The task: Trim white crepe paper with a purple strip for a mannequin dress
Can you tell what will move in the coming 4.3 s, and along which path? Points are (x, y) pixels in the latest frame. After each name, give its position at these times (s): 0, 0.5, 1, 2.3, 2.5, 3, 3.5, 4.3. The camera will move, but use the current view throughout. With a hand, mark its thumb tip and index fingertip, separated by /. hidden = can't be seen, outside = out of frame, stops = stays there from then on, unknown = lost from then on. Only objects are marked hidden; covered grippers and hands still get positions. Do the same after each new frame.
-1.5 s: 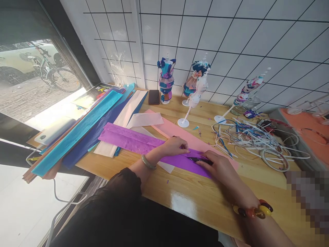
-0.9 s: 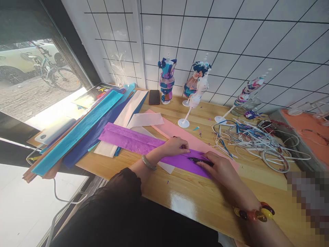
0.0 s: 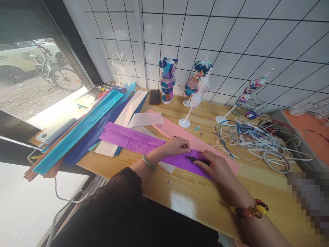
small black thread snips: (198, 160) (199, 159) (200, 160) (228, 165) (227, 163) (200, 165) (198, 161) (193, 158)
left hand: (191, 151)/(187, 151) (191, 151)/(187, 151) (188, 153)/(191, 149) (186, 153)/(190, 151) (187, 153)/(189, 153) (186, 152)/(187, 153) (186, 152)/(187, 153) (181, 150)/(183, 151)
right hand: (196, 162)/(196, 158) (197, 162)/(196, 159) (197, 163)/(197, 158) (231, 170)/(234, 167) (229, 171)/(230, 168) (203, 170)/(200, 164) (200, 166)/(198, 160) (193, 161)/(192, 156)

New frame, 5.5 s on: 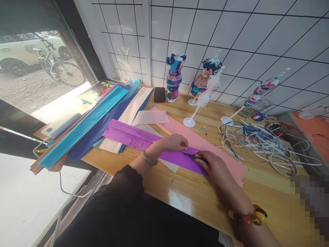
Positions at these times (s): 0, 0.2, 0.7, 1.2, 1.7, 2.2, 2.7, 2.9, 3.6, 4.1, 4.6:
small black thread snips: (196, 157) (196, 157) (196, 157) (194, 156) (193, 156) (193, 156) (191, 155) (190, 154) (190, 155) (192, 159) (228, 161)
right hand: (198, 160)/(195, 155) (197, 160)/(195, 156) (197, 160)/(196, 157) (194, 159)/(193, 155) (194, 159)/(193, 155) (194, 159)/(193, 156) (192, 158)/(191, 155) (190, 157)/(190, 155) (189, 157)/(189, 155) (193, 162)/(193, 158) (219, 163)/(221, 166)

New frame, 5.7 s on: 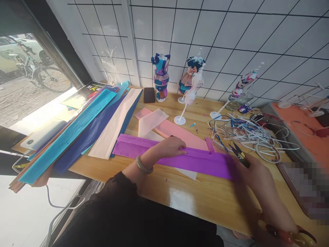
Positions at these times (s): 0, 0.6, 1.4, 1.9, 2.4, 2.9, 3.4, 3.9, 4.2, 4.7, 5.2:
small black thread snips: (239, 154) (211, 165) (210, 162) (206, 159) (205, 159) (204, 159) (204, 158) (203, 158) (202, 157) (205, 158) (198, 156)
right hand: (232, 158)/(234, 160) (212, 171)/(212, 166) (211, 165)/(209, 161) (205, 162)/(204, 158) (205, 163)/(204, 159) (204, 162)/(204, 159) (203, 162)/(204, 159) (203, 162)/(204, 159) (202, 161)/(203, 158) (205, 162)/(205, 159) (197, 159)/(199, 157)

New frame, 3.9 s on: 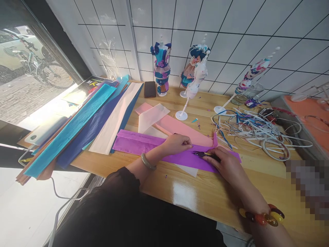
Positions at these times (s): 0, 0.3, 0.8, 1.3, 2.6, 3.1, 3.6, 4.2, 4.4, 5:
small black thread snips: (205, 154) (204, 154) (206, 155) (199, 153) (198, 153) (197, 152) (193, 151) (192, 152) (192, 152) (188, 151)
left hand: (191, 146)/(189, 147) (191, 146)/(190, 147) (191, 145)/(189, 146) (191, 145)/(190, 147) (191, 144)/(191, 144) (183, 146)/(180, 148) (183, 146)/(177, 149) (184, 146)/(179, 149) (181, 146)/(179, 148) (172, 144)/(169, 147)
right hand: (205, 158)/(205, 156) (203, 158)/(205, 155) (206, 159)/(206, 155) (198, 155)/(200, 154) (197, 155)/(199, 154) (196, 156)/(198, 153) (192, 154)/(194, 152) (192, 154)/(194, 153) (192, 155)/(194, 153) (186, 154)/(188, 151)

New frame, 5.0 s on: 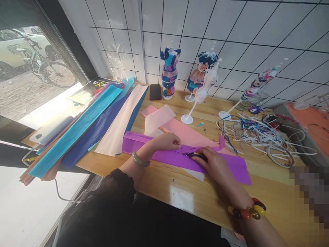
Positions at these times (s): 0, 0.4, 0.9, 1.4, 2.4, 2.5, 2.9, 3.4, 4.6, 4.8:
small black thread snips: (195, 155) (195, 155) (193, 154) (195, 155) (188, 152) (187, 152) (187, 152) (188, 152) (182, 150) (182, 150)
right hand: (194, 158)/(195, 155) (195, 158)/(196, 155) (193, 158)/(194, 155) (194, 157)/(195, 156) (186, 155)/(189, 152) (186, 155)/(188, 152) (186, 155)/(188, 153) (187, 155)/(189, 155) (182, 153)/(183, 152) (182, 153)/(184, 152)

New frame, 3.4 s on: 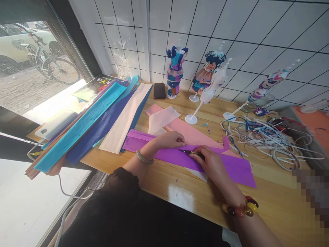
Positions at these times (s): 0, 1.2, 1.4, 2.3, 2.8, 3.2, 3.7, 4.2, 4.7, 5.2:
small black thread snips: (192, 152) (186, 150) (186, 150) (188, 151) (186, 150) (183, 150) (184, 150) (181, 149) (178, 149) (177, 149)
left hand: (185, 145)/(183, 147) (180, 145)/(177, 145) (180, 145)/(177, 146) (180, 146)/(177, 147) (178, 145)/(176, 146) (178, 145)/(175, 146) (177, 144)/(175, 146) (168, 144)/(161, 142) (169, 144)/(165, 146) (169, 144)/(164, 146)
right hand: (191, 155)/(193, 155) (186, 153)/(187, 151) (186, 153)/(188, 152) (187, 154)/(189, 154) (185, 154)/(187, 151) (181, 152)/(184, 150) (182, 153)/(185, 153) (180, 153)/(182, 152) (176, 152)/(178, 150) (176, 152)/(178, 150)

